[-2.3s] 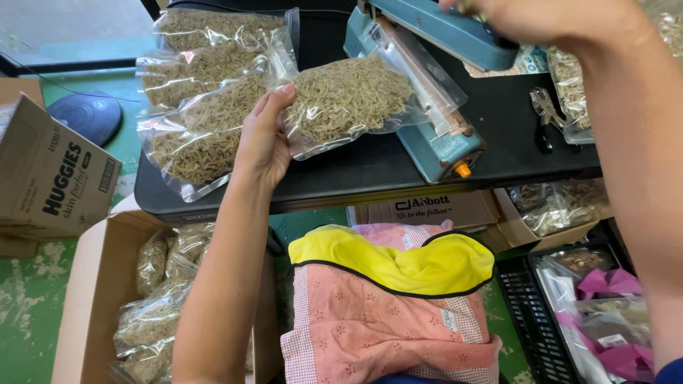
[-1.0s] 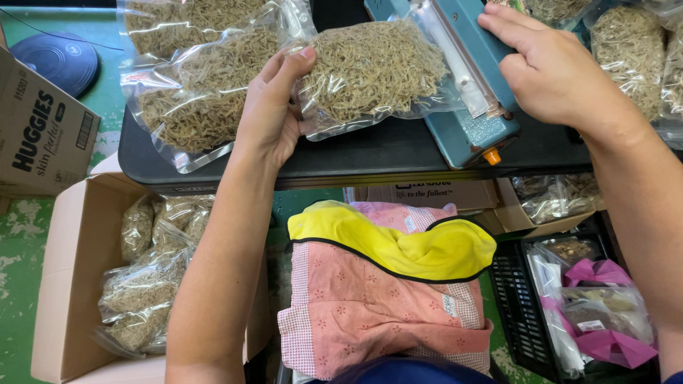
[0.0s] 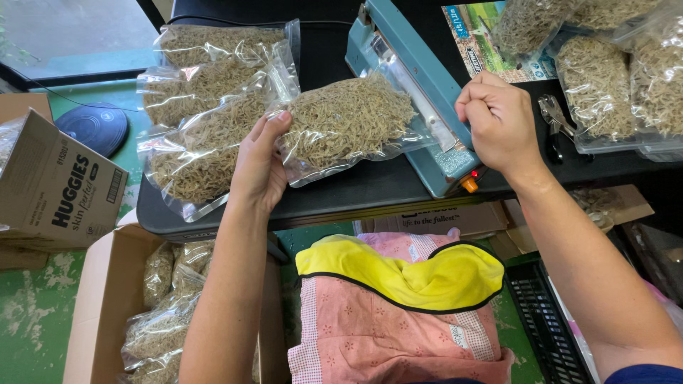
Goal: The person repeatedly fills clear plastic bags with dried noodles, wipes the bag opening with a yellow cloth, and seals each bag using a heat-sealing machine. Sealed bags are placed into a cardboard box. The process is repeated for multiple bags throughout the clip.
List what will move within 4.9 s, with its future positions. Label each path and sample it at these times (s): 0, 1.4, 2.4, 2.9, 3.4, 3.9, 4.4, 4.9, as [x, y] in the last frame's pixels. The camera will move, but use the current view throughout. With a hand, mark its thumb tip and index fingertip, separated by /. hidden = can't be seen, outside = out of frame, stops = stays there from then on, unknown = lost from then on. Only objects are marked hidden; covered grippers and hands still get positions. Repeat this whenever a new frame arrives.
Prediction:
clear bag of dried noodles: [347, 122] [603, 104] [564, 86] [564, 86] hidden hidden hidden hidden
clear bag of dried noodles: [206, 155] [206, 155] [221, 141] [308, 334] [314, 326] [313, 320] [362, 297] [395, 296]
yellow and grey cloth: [403, 277] [403, 277] [403, 277] [403, 277] [403, 277] [403, 277] [403, 277] [446, 260]
blue heat sealer with hinged lever: [418, 69] [482, 51] [482, 51] hidden hidden hidden hidden hidden
left hand: [283, 114]/[293, 106] [518, 188]/[462, 128] [253, 174]/[242, 147] [279, 301]/[250, 258] [296, 289]/[295, 289] [291, 262]/[284, 263] [342, 251]/[333, 255] [368, 250]/[362, 257]
right hand: [473, 101]/[465, 113] [593, 134]/[627, 106] [295, 138]/[303, 143] [335, 250]/[340, 253] [322, 304]/[317, 294] [312, 301]/[317, 286] [464, 251]/[461, 232] [530, 250]/[516, 243]

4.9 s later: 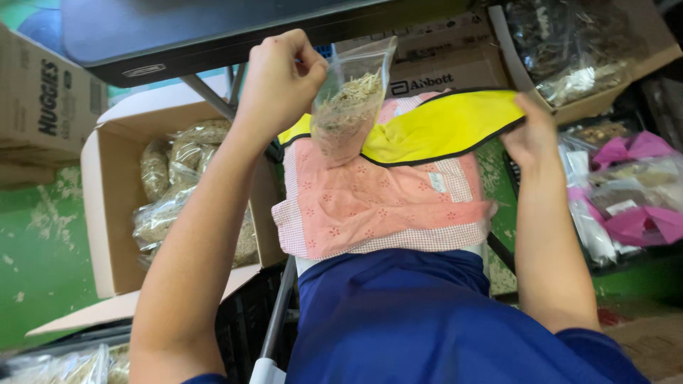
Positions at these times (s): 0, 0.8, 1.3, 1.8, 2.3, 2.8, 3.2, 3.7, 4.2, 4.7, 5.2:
clear bag of dried noodles: [349, 109] [287, 138] [279, 136] [271, 136] [300, 157] [281, 161] [275, 145] [277, 145] [295, 143] [310, 134] [301, 174]
yellow and grey cloth: [432, 128] [322, 84] [325, 122] [327, 128] [326, 170] [343, 136] [348, 127] [362, 130] [371, 123] [416, 109] [384, 124]
left hand: [319, 64]/[313, 72] [264, 67]/[269, 82] [275, 102]/[273, 101] [268, 89]/[267, 90] [333, 65]/[331, 65] [304, 99]/[309, 95] [288, 109]/[290, 110] [252, 115]/[253, 119] [271, 119]/[269, 121] [274, 116]/[273, 117] [361, 190]/[366, 166]
right hand: [517, 94]/[504, 91] [280, 113]/[286, 94] [292, 107]/[266, 70] [304, 111]/[269, 67] [315, 173]/[291, 151] [306, 112]/[293, 86] [305, 107]/[276, 68] [362, 120]/[308, 99] [375, 105]/[326, 94] [442, 90]/[420, 33] [350, 145]/[342, 144]

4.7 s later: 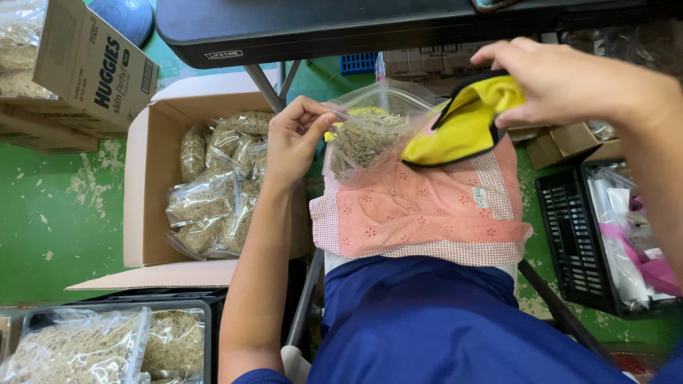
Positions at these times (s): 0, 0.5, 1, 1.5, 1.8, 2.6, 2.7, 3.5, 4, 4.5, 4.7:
clear bag of dried noodles: [370, 137] [347, 178] [357, 188] [350, 183] [350, 184] [347, 181] [349, 184] [350, 186] [352, 181] [352, 185] [349, 186]
yellow and grey cloth: [461, 126] [425, 142] stops
left hand: [330, 116]/[329, 117] [402, 198]/[410, 175] [374, 210]/[381, 163] [371, 222]/[374, 172] [370, 229]/[372, 188] [372, 209]/[369, 163] [373, 207]/[370, 161] [373, 206]/[371, 161] [371, 208]/[371, 161] [374, 207]/[372, 160] [372, 203]/[367, 156]
right hand: [499, 109]/[483, 52] [392, 153]/[382, 151] [388, 173]/[373, 161] [311, 200]/[318, 191] [319, 206]/[321, 193] [395, 169]/[398, 161] [401, 180]/[400, 173] [391, 171]/[392, 170] [376, 159]/[377, 158] [348, 148]/[353, 142] [349, 141]/[354, 137]

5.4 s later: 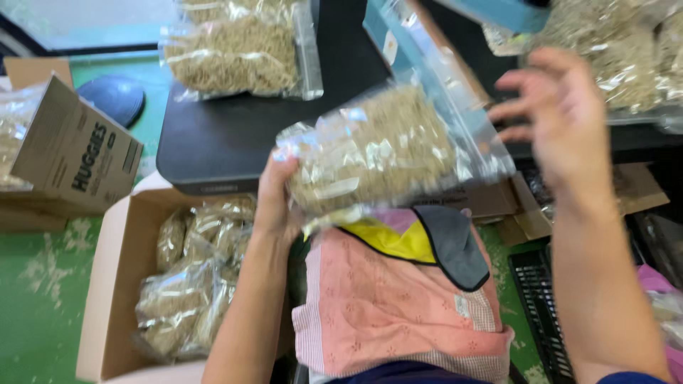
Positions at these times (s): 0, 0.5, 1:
clear bag of dried noodles: [376, 151] [367, 83] [372, 81]
blue heat sealer with hinged lever: [496, 11] outside [452, 17]
left hand: [293, 162]/[300, 143] [296, 78]/[300, 74] [300, 76]/[306, 71]
right hand: [529, 83]/[525, 63] outside [493, 55]/[478, 19]

